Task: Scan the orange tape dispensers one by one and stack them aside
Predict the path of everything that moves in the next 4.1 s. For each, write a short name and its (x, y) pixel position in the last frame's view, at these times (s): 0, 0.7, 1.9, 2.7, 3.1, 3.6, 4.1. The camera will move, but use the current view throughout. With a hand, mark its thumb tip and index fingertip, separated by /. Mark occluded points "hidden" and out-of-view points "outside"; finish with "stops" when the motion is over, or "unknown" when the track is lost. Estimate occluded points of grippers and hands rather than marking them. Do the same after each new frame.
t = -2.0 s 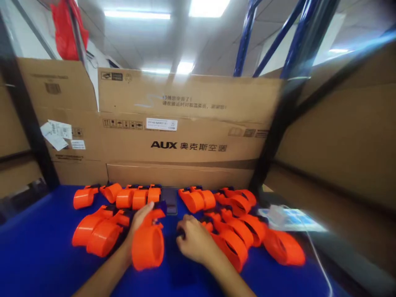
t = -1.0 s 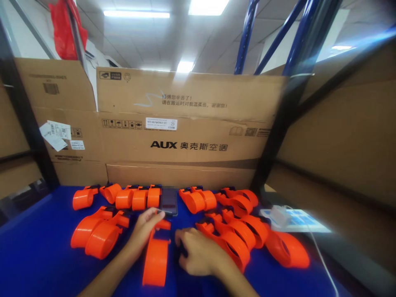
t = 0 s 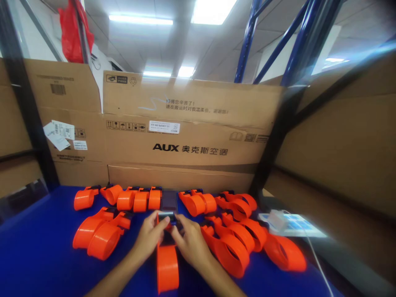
orange tape dispenser: (167, 262) (170, 257) (156, 267) (162, 264) (163, 266) (158, 251) (163, 257)
left hand: (169, 217)/(169, 219) (169, 216)/(171, 215) (163, 212)/(168, 218) (166, 215)/(168, 221) (166, 214)/(169, 222) (154, 205)/(158, 212) (162, 210)/(165, 216)
right hand: (174, 225)/(169, 218) (177, 231)/(170, 211) (182, 216)/(177, 216) (178, 227)/(173, 226) (173, 222)/(170, 213) (174, 220)/(171, 215) (172, 216)/(169, 217)

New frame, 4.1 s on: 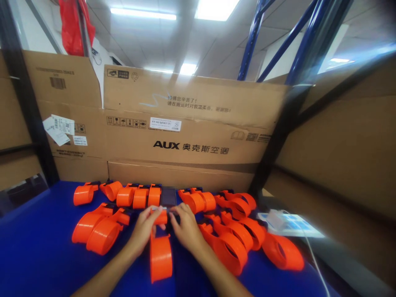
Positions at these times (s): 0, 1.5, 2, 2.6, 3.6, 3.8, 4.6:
orange tape dispenser: (161, 253) (150, 239) (152, 243) (155, 246) (157, 234) (154, 244) (133, 240)
small metal blade: hidden (172, 205) (166, 224) hidden hidden hidden (163, 224)
left hand: (161, 207)/(164, 213) (155, 200)/(155, 209) (157, 202)/(156, 209) (162, 206)/(162, 209) (149, 200)/(152, 195) (153, 264)/(163, 220) (97, 243)/(124, 220)
right hand: (171, 213)/(168, 213) (181, 206)/(179, 207) (170, 224)/(168, 224) (172, 217)/(169, 216) (160, 257)/(158, 216) (159, 265)/(156, 220) (172, 224)/(167, 210)

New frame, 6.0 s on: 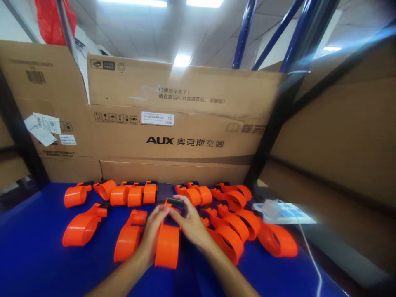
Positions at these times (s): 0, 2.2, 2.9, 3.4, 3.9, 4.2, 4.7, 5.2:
orange tape dispenser: (168, 242) (150, 226) (160, 239) (160, 243) (160, 247) (166, 245) (169, 256) (168, 257)
left hand: (169, 207)/(171, 205) (145, 192)/(142, 203) (159, 199)/(158, 202) unknown
right hand: (172, 207)/(174, 195) (159, 239)/(155, 236) (171, 265)/(164, 232) unknown

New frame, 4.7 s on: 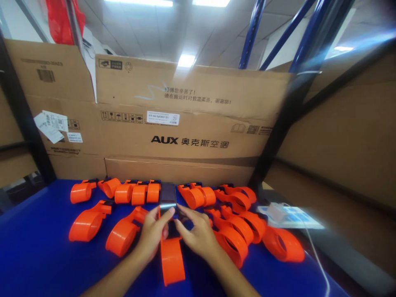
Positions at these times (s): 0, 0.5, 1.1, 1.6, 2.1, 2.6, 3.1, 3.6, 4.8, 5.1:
orange tape dispenser: (172, 255) (172, 256) (176, 252) (176, 254) (171, 254) (170, 251) (163, 247) (167, 246) (163, 239) (165, 241)
left hand: (173, 209)/(171, 213) (173, 208)/(172, 212) (174, 210)/(174, 205) (176, 209)/(176, 207) (173, 207)/(174, 207) (173, 206)/(172, 208) (168, 202)/(166, 207) (168, 202)/(165, 205) (162, 196)/(158, 205) (165, 198)/(160, 205)
right hand: (178, 218)/(175, 202) (178, 218)/(173, 203) (178, 216)/(172, 199) (182, 223)/(172, 204) (180, 220)/(174, 206) (181, 216)/(178, 203) (191, 204)/(184, 206) (186, 212)/(180, 199) (181, 210)/(175, 205) (182, 214)/(175, 210)

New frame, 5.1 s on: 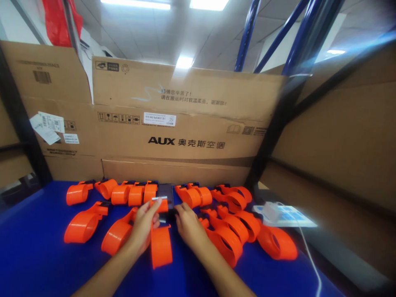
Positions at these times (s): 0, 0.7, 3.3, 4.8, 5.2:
orange tape dispenser: (118, 235) (118, 235) (118, 235) (96, 246) (100, 237)
orange tape dispenser: (161, 242) (163, 251) (161, 233) (116, 252) (125, 237)
small metal blade: (160, 198) (167, 204) hidden (171, 225) (171, 225)
left hand: (161, 199)/(156, 206) (169, 205)/(169, 205) (156, 200)/(155, 201) (102, 243)/(105, 231) (107, 234)/(106, 218)
right hand: (179, 214)/(172, 210) (174, 206)/(172, 200) (169, 236)/(167, 204) (118, 271)/(119, 240) (125, 248)/(126, 229)

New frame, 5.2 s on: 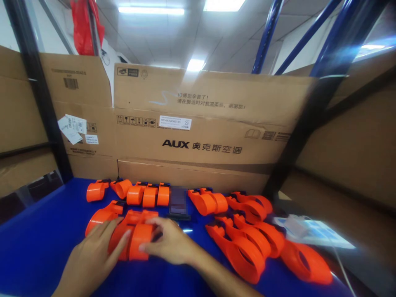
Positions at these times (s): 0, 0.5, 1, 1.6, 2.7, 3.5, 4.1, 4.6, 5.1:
orange tape dispenser: (121, 237) (110, 237) stops
orange tape dispenser: (142, 238) (138, 241) (132, 240) (125, 240) stops
orange tape dispenser: (101, 219) (106, 217) (157, 224) (180, 229) (175, 230) (176, 237) (182, 240) (174, 245) (168, 236)
left hand: (122, 234)/(121, 218) (108, 218)/(105, 205) (161, 234)/(157, 203) unknown
right hand: (141, 250)/(141, 231) (145, 237)/(145, 220) (182, 193)/(179, 183) (192, 193)/(187, 191) (186, 206)/(185, 199) (185, 212)/(186, 219) (187, 211)/(183, 218) (182, 217)/(183, 215) (181, 234)/(182, 229)

